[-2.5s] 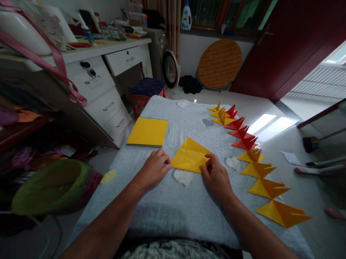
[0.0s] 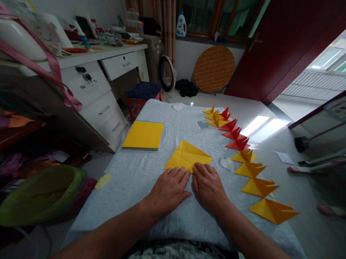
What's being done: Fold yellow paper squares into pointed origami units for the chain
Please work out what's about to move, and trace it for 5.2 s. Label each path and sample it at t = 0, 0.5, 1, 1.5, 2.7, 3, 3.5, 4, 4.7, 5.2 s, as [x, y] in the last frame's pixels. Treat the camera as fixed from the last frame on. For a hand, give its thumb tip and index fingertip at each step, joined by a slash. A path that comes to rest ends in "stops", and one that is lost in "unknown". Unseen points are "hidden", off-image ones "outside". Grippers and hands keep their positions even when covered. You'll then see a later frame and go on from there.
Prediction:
left hand: [190, 192]/[189, 174] [192, 194]/[191, 173] [192, 195]/[191, 172] [182, 182]/[185, 173] [176, 197]/[176, 175] [169, 193]/[168, 175] [180, 188]/[184, 175] [165, 174]/[171, 158] [165, 168]/[166, 170] [165, 167]/[165, 169]
right hand: [195, 175]/[191, 173] [192, 177]/[189, 172] [193, 178]/[188, 171] [190, 181]/[184, 172] [187, 183]/[184, 171] [187, 184]/[183, 171] [187, 183]/[183, 173] [188, 180]/[184, 172] [188, 181]/[183, 172] [176, 185]/[179, 175]

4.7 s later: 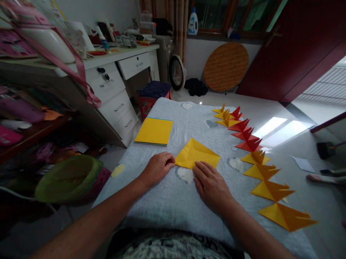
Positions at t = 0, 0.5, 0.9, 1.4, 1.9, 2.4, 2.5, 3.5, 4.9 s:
creased yellow origami paper: [195, 156] [195, 156] [195, 156] [195, 156] [196, 156] [195, 156] [195, 156] [195, 156] [188, 158]
left hand: [173, 163]/[174, 165] [173, 162]/[173, 164] [172, 161]/[172, 165] [166, 159]/[170, 159] [181, 183]/[186, 169] [186, 188]/[186, 169] [185, 189]/[186, 169] [183, 172]/[188, 158] [185, 177]/[187, 178]
right hand: [195, 177]/[190, 168] [184, 180]/[186, 171] [175, 183]/[176, 168] [175, 182]/[176, 167] [181, 189]/[183, 170] [201, 193]/[200, 174] [202, 194]/[202, 174] [208, 168]/[209, 153] [207, 171]/[203, 171]

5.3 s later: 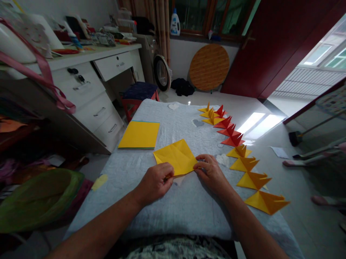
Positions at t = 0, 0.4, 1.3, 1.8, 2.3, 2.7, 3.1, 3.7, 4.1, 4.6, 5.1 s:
left hand: [171, 176]/[172, 180] [170, 168]/[171, 166] [169, 162]/[166, 166] [165, 160]/[164, 163] [166, 160]/[164, 162] [166, 160]/[163, 161] [170, 164]/[172, 167] [185, 193]/[183, 169] [184, 193]/[183, 170] [184, 200]/[185, 171] [185, 199]/[185, 171]

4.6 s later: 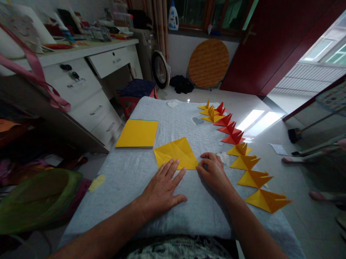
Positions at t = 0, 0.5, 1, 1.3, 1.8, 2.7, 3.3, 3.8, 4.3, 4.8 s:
left hand: [184, 199]/[185, 170] [185, 199]/[185, 170] [185, 198]/[185, 170] [185, 198]/[185, 170] [173, 198]/[170, 170] [168, 194]/[161, 172] [161, 174]/[160, 156] [166, 168]/[163, 154] [171, 167]/[172, 170] [169, 170]/[170, 172]
right hand: [199, 166]/[199, 170] [200, 167]/[199, 169] [213, 164]/[207, 157] [193, 175]/[183, 172] [178, 182]/[172, 171] [202, 183]/[202, 174] [197, 168]/[193, 155] [200, 160]/[202, 150] [202, 162]/[203, 149] [195, 169]/[190, 171]

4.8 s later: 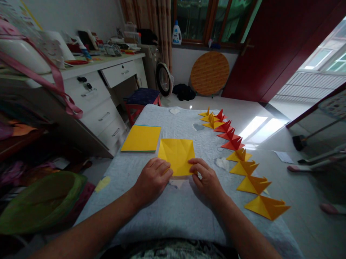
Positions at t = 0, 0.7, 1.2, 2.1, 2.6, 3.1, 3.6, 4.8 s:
creased yellow origami paper: [177, 156] [183, 157] [186, 157] [180, 164] [180, 163] stops
left hand: [170, 173]/[171, 175] [173, 173]/[176, 173] [177, 174]/[181, 169] [177, 185]/[178, 189] [175, 173]/[171, 176] [173, 172]/[172, 174] [173, 169]/[173, 172] [171, 167]/[170, 168]
right hand: [195, 173]/[190, 175] [202, 171]/[198, 163] [204, 168]/[203, 169] [200, 178]/[195, 177] [200, 179]/[198, 179] [201, 176]/[198, 178] stops

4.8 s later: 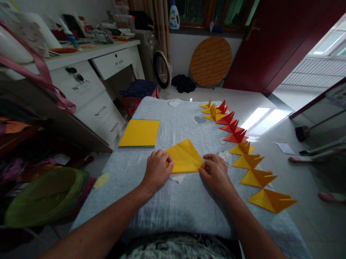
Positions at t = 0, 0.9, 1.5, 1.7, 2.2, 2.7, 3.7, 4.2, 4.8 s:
left hand: [171, 162]/[170, 163] [171, 161]/[173, 159] [189, 193]/[189, 169] [189, 194]/[189, 169] [189, 196]/[191, 171] [190, 196]/[191, 172] [186, 199]/[192, 174] [187, 200]/[192, 172] [171, 204]/[176, 174]
right hand: [203, 168]/[202, 172] [203, 168]/[202, 172] [203, 168]/[202, 171] [204, 168]/[202, 171] [203, 167]/[202, 171] [206, 168]/[206, 171] [215, 167]/[211, 166] [200, 176]/[190, 176] [181, 184]/[178, 172]

